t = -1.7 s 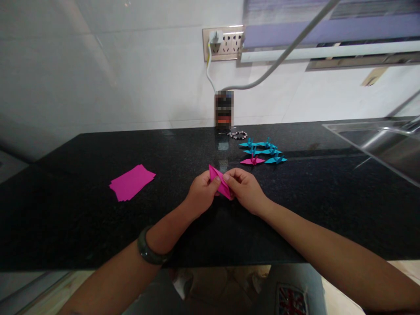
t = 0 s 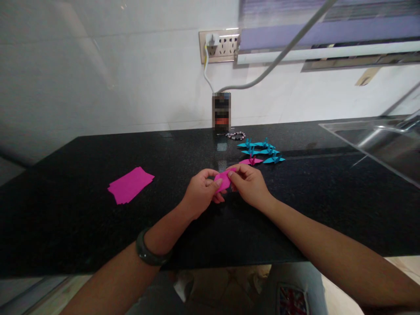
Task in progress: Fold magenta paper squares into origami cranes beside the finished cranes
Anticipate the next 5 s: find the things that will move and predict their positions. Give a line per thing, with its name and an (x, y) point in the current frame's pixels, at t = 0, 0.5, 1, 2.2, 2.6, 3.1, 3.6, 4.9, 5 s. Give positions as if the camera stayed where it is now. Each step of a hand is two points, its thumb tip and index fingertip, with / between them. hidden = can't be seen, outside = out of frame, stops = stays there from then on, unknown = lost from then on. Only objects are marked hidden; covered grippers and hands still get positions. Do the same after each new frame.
left hand: (226, 180)/(221, 178) (228, 184)/(225, 182) (223, 176)/(226, 179) (226, 182)/(226, 184) (224, 180)/(223, 182) (223, 177)/(220, 176) (224, 182)/(225, 183) (213, 167)/(215, 178) (212, 166)/(214, 177)
right hand: (229, 173)/(227, 174) (233, 168)/(227, 169) (230, 172)/(224, 172) (223, 176)/(226, 180) (228, 172)/(229, 176) (231, 170)/(232, 173) (227, 176)/(224, 180) (226, 173)/(229, 179) (226, 173)/(233, 181)

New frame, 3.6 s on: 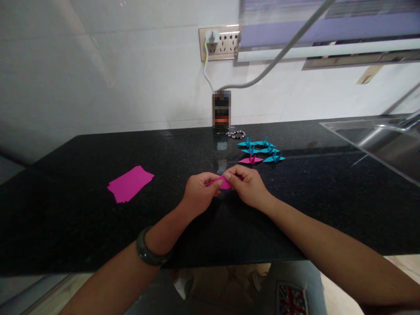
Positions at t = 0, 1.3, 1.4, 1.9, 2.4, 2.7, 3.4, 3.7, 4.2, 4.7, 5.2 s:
partly folded magenta paper: (224, 183) (219, 174) (219, 173) (209, 164) (231, 179) (227, 177) (223, 173) (224, 170) (222, 169) (224, 169) (221, 171)
left hand: (224, 181)/(224, 182) (212, 166)/(214, 177) (211, 165)/(213, 176) (198, 159)/(202, 171) (216, 170)/(222, 177) (215, 169)/(224, 174) (225, 180)/(227, 175) (220, 173)/(225, 171) (217, 170)/(226, 170) (221, 172)/(229, 172) (226, 178)/(227, 175)
right hand: (227, 175)/(224, 179) (225, 172)/(228, 178) (226, 171)/(233, 180) (244, 158)/(247, 169) (228, 176)/(219, 175) (230, 174)/(232, 167) (232, 173)/(235, 161) (233, 174)/(233, 165) (234, 172)/(227, 165) (234, 171)/(230, 168) (233, 172)/(231, 173)

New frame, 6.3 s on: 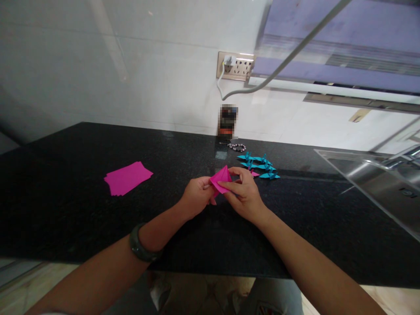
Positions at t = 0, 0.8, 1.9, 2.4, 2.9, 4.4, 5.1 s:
partly folded magenta paper: (220, 180) (221, 183) (217, 190) (217, 189) (220, 191) (213, 187) (220, 190)
right hand: (226, 190)/(218, 184) (224, 184)/(230, 177) (221, 188)/(222, 191) (225, 188)/(222, 190) (227, 188)/(223, 190) (223, 192)/(216, 187) (228, 187)/(223, 184)

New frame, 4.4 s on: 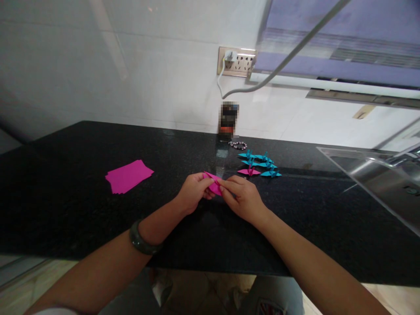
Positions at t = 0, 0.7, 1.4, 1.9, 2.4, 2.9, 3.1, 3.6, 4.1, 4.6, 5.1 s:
partly folded magenta paper: (214, 185) (221, 187) (223, 189) (222, 190) (219, 191) (220, 191) (220, 191) (221, 191) (221, 192) (220, 194) (222, 189)
left hand: (215, 181)/(217, 185) (220, 183)/(217, 180) (220, 178)/(226, 180) (223, 182)/(227, 182) (222, 183)/(224, 188) (222, 184)/(224, 189) (222, 184)/(224, 190) (222, 184)/(223, 191) (222, 185)/(223, 191) (220, 186)/(223, 191) (223, 187)/(223, 179)
right hand: (224, 189)/(217, 185) (229, 185)/(224, 181) (227, 185)/(226, 172) (225, 183)/(225, 182) (225, 183)/(223, 183) (228, 181)/(224, 180) (228, 180)/(225, 182) (230, 179)/(225, 183) (224, 182)/(224, 183) (222, 184)/(222, 186) (227, 179)/(226, 182)

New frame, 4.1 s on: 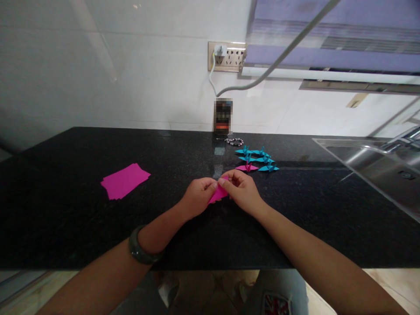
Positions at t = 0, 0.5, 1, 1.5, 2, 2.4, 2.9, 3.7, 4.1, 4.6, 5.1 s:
partly folded magenta paper: (219, 191) (219, 193) (221, 187) (220, 188) (221, 190) (221, 191) (219, 185) (216, 183) (214, 183) stops
left hand: (220, 184)/(222, 190) (218, 185)/(222, 189) (221, 186)/(221, 177) (215, 185)/(220, 178) (220, 186)/(222, 179) (220, 187)/(222, 182) (217, 183)/(217, 179) (219, 182)/(217, 181) (218, 181)/(214, 180) (212, 176)/(213, 178) (209, 174)/(212, 179)
right hand: (222, 180)/(222, 181) (220, 183)/(221, 184) (225, 177)/(224, 180) (225, 178)/(223, 180) (219, 183)/(220, 184) (223, 179)/(223, 183) (222, 182)/(224, 184) (223, 183)/(221, 187) (223, 183)/(220, 182) (222, 187)/(212, 178) (222, 188)/(213, 184)

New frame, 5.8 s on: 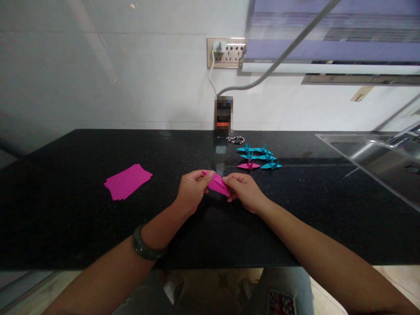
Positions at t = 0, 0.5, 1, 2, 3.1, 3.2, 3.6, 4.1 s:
partly folded magenta paper: (217, 184) (219, 189) (214, 184) (220, 201) (217, 189) (217, 189) (218, 183) (215, 182)
left hand: (215, 174)/(217, 176) (217, 176)/(220, 178) (212, 172)/(215, 173) (228, 199)/(229, 181) (222, 179)/(221, 183) (221, 181)/(220, 184) (221, 185)/(221, 187) (220, 184)/(221, 183)
right hand: (224, 179)/(225, 188) (221, 185)/(225, 195) (220, 191)/(223, 197) (220, 191)/(224, 194) (225, 179)/(222, 182) (224, 179)/(223, 183) (224, 182)/(225, 183) (225, 179)/(222, 179)

